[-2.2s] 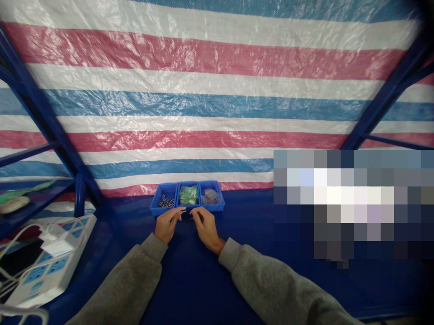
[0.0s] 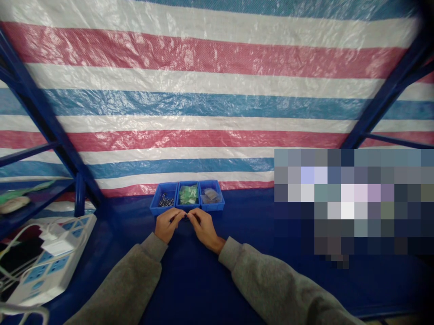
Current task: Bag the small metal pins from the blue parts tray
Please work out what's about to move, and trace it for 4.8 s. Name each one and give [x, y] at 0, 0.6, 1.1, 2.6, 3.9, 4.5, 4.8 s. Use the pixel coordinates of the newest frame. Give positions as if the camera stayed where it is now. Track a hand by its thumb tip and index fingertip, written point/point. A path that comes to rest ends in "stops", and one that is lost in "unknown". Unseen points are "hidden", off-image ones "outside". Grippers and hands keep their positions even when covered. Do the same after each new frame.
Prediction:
left hand: [183, 214]/[186, 216] [183, 213]/[185, 211] [184, 214]/[182, 209] [182, 212]/[180, 214] [166, 202]/[168, 197] [188, 222]/[188, 219] [188, 221]/[187, 222]

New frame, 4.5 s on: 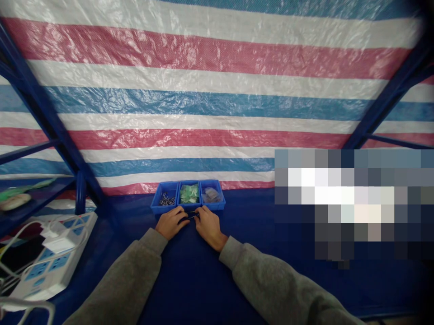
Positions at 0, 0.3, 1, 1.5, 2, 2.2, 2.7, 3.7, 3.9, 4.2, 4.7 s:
small metal pin: hidden [191, 218] [191, 214] [187, 213] [187, 212] [187, 211] [188, 212] [189, 209] [190, 210] [192, 211] [186, 216]
left hand: [188, 221]/[189, 218] [188, 220]/[188, 221] [184, 215]/[185, 217] [182, 213]/[185, 214] [181, 212]/[183, 212] [182, 212]/[184, 211] [184, 212]/[185, 213] [183, 210]/[183, 211] [184, 212]/[184, 212] [185, 213]/[188, 211] [185, 213]/[183, 208]
right hand: [197, 217]/[195, 215] [198, 216]/[195, 217] [198, 209]/[195, 212] [193, 213]/[191, 213] [193, 212]/[193, 213] [193, 212]/[194, 213] [193, 212]/[193, 213] [196, 209]/[192, 212] [198, 208]/[193, 210] [199, 208]/[194, 210] [189, 217]/[187, 220]

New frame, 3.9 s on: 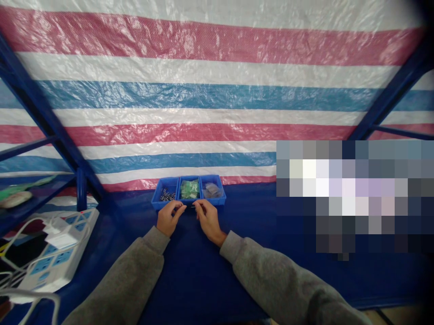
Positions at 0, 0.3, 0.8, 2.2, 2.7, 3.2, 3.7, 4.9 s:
left hand: [184, 207]/[184, 207] [185, 208]/[188, 206] [185, 208]/[183, 203] [187, 209]/[182, 222] [184, 207]/[181, 220] [181, 206]/[186, 201] [184, 207]/[184, 205] [184, 206]/[183, 212]
right hand: [198, 203]/[194, 205] [199, 203]/[194, 205] [189, 212]/[187, 215] [195, 205]/[193, 212] [192, 209]/[193, 217] [193, 208]/[193, 221] [196, 205]/[194, 217] [193, 207]/[191, 211]

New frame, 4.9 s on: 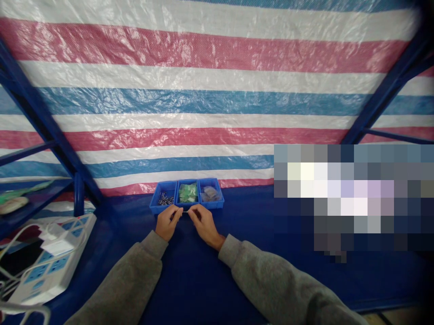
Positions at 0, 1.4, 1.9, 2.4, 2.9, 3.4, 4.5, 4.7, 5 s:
left hand: [182, 211]/[182, 217] [180, 210]/[183, 204] [182, 211]/[180, 207] [185, 214]/[185, 215] [182, 213]/[183, 219] [181, 211]/[185, 208] [182, 211]/[181, 206] [184, 211]/[184, 210] [179, 208]/[178, 210]
right hand: [191, 211]/[190, 215] [192, 211]/[190, 222] [188, 216]/[186, 217] [193, 210]/[190, 218] [190, 213]/[191, 225] [193, 210]/[193, 223] [193, 211]/[190, 217] stops

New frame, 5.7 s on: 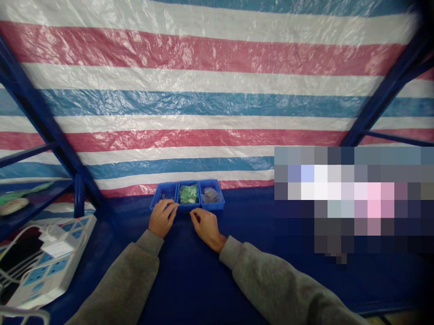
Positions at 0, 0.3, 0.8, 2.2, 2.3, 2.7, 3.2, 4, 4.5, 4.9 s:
left hand: [177, 209]/[180, 205] [184, 218]/[188, 215] [184, 218]/[187, 213] [186, 220]/[185, 220] [186, 220]/[184, 221] [184, 219]/[183, 220] [182, 214]/[182, 214] [181, 213]/[179, 214] [183, 213]/[182, 213] [180, 212]/[181, 210]

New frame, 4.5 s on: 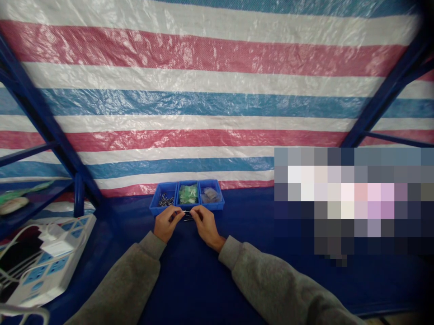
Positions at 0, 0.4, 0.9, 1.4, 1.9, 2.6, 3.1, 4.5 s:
left hand: [183, 213]/[182, 213] [179, 212]/[181, 210] [181, 212]/[184, 207] [181, 212]/[181, 203] [182, 212]/[183, 205] [184, 215]/[185, 208] [182, 212]/[181, 218] [183, 214]/[183, 218]

